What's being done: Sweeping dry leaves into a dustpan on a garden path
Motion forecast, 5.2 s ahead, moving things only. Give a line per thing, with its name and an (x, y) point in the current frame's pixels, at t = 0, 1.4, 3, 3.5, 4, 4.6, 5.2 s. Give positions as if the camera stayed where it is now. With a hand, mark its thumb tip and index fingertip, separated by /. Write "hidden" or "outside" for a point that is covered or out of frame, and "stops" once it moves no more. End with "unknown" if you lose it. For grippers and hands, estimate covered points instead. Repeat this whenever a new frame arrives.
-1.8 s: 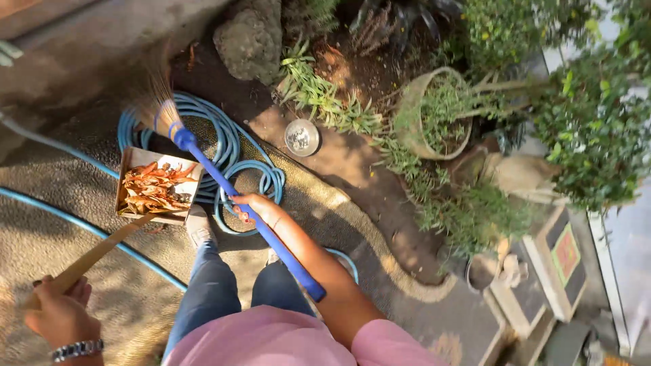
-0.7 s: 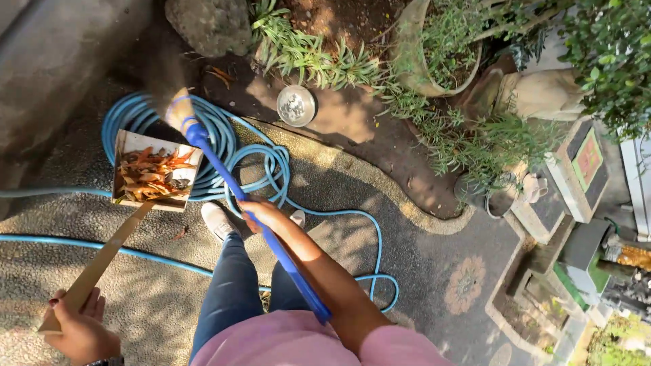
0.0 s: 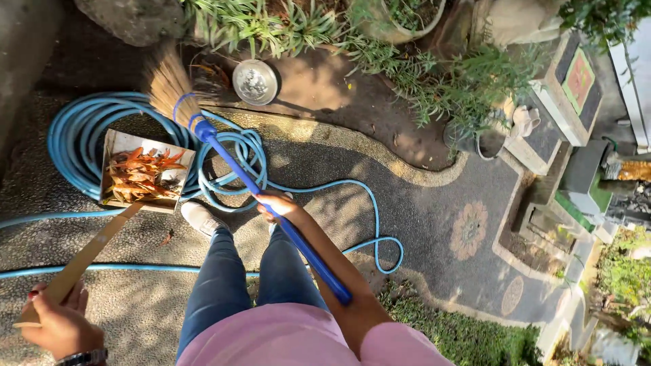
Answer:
straw broom with blue handle: (224, 155) (324, 159) (322, 151) (323, 147) (313, 146) (312, 143) (303, 153)
metal dustpan with wooden handle: (145, 173) (179, 145) hidden hidden (236, 73) (235, 78) (221, 76)
pile of dry orange leaves: (141, 175) (175, 146) hidden hidden (233, 70) (233, 73) (222, 71)
left hand: (40, 296)/(43, 292) (62, 254)/(59, 250) unknown
right hand: (255, 197)/(257, 202) (331, 198)/(331, 194) (335, 203)/(335, 196) (337, 197)/(337, 195) (331, 202)/(330, 197) (330, 200)/(327, 195) (340, 221)/(333, 210)

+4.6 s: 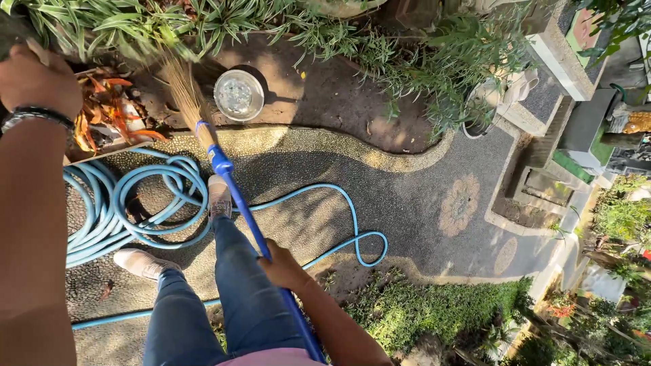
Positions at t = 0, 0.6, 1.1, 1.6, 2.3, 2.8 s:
straw broom with blue handle: (232, 187) (211, 214) (247, 234) (201, 259) (235, 260) (210, 234)
metal dustpan with wooden handle: (107, 117) (73, 125) (59, 152) (32, 230) (62, 236) (95, 224)
pile of dry orange leaves: (102, 110) (72, 119) (48, 148) (23, 226) (54, 233) (90, 221)
left hand: (49, 55)/(30, 61) outside outside outside outside outside
right hand: (259, 263)/(260, 250) (266, 299)/(261, 279) (275, 318)/(275, 304) (230, 322)/(231, 318) (245, 324)/(248, 321) (222, 284)/(224, 286)

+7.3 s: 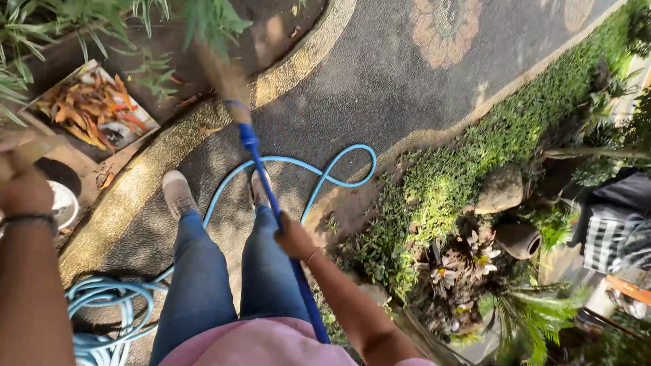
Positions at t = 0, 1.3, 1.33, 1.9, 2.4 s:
straw broom with blue handle: (256, 158) (208, 209) (201, 212) (323, 173) (215, 185)
metal dustpan with wooden handle: (92, 112) (75, 104) (71, 104) (78, 121) (75, 118)
pile of dry orange leaves: (86, 109) (79, 100) (77, 99) (83, 119) (79, 117)
left hand: (11, 139)/(26, 172) (45, 141)/(31, 130) (36, 140)/(26, 131) (1, 167)/outside (14, 164)/(7, 161)
right hand: (279, 234)/(279, 224) (250, 303)/(251, 290) (250, 308)/(249, 293) (329, 258)/(336, 235) (251, 267)/(255, 243)

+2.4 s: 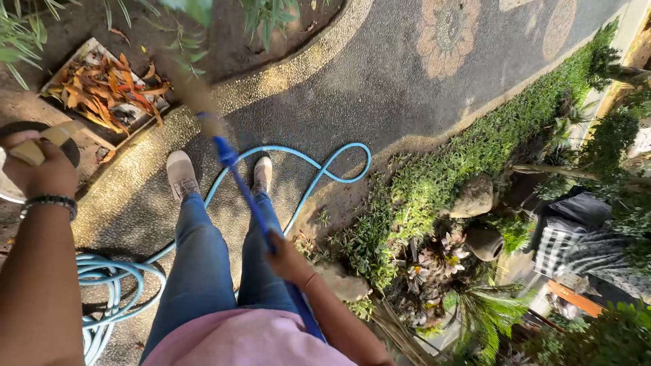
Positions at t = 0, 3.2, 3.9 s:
straw broom with blue handle: (235, 173) (460, 15) (467, 1)
metal dustpan with wooden handle: (105, 93) outside outside
pile of dry orange leaves: (102, 90) outside outside
left hand: (40, 134)/(34, 130) outside outside
right hand: (267, 253)/(269, 231) (491, 77)/(489, 79) (497, 66)/(495, 66)

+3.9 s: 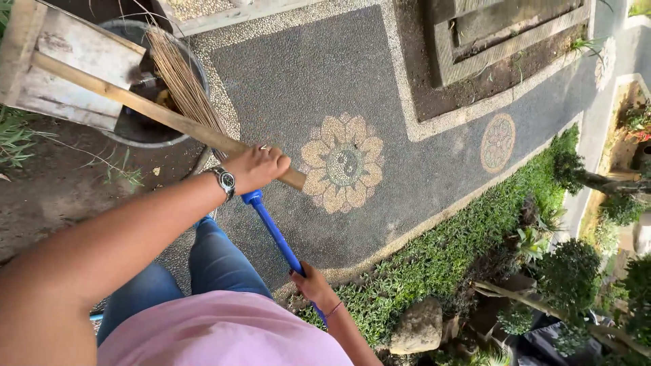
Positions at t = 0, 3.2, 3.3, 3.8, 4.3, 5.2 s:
straw broom with blue handle: (256, 204) outside outside outside outside outside
metal dustpan with wooden handle: (73, 69) outside outside outside outside outside
left hand: (269, 159)/(276, 165) outside outside outside outside outside
right hand: (292, 277)/(293, 276) outside outside outside outside outside

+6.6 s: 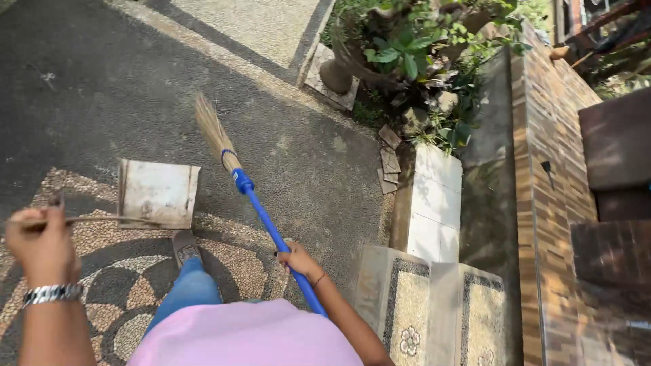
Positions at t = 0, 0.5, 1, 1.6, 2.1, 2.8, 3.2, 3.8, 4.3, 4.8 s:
straw broom with blue handle: (251, 196) (252, 83) outside outside outside outside outside outside outside outside
metal dustpan with wooden handle: (159, 194) (138, 25) outside outside outside outside outside outside outside outside
left hand: (56, 211)/(46, 225) (95, 9)/(85, 10) outside outside outside outside outside outside outside outside
right hand: (278, 264)/(278, 262) (277, 129)/(280, 131) (250, 10)/(255, 12) outside outside outside outside outside outside outside

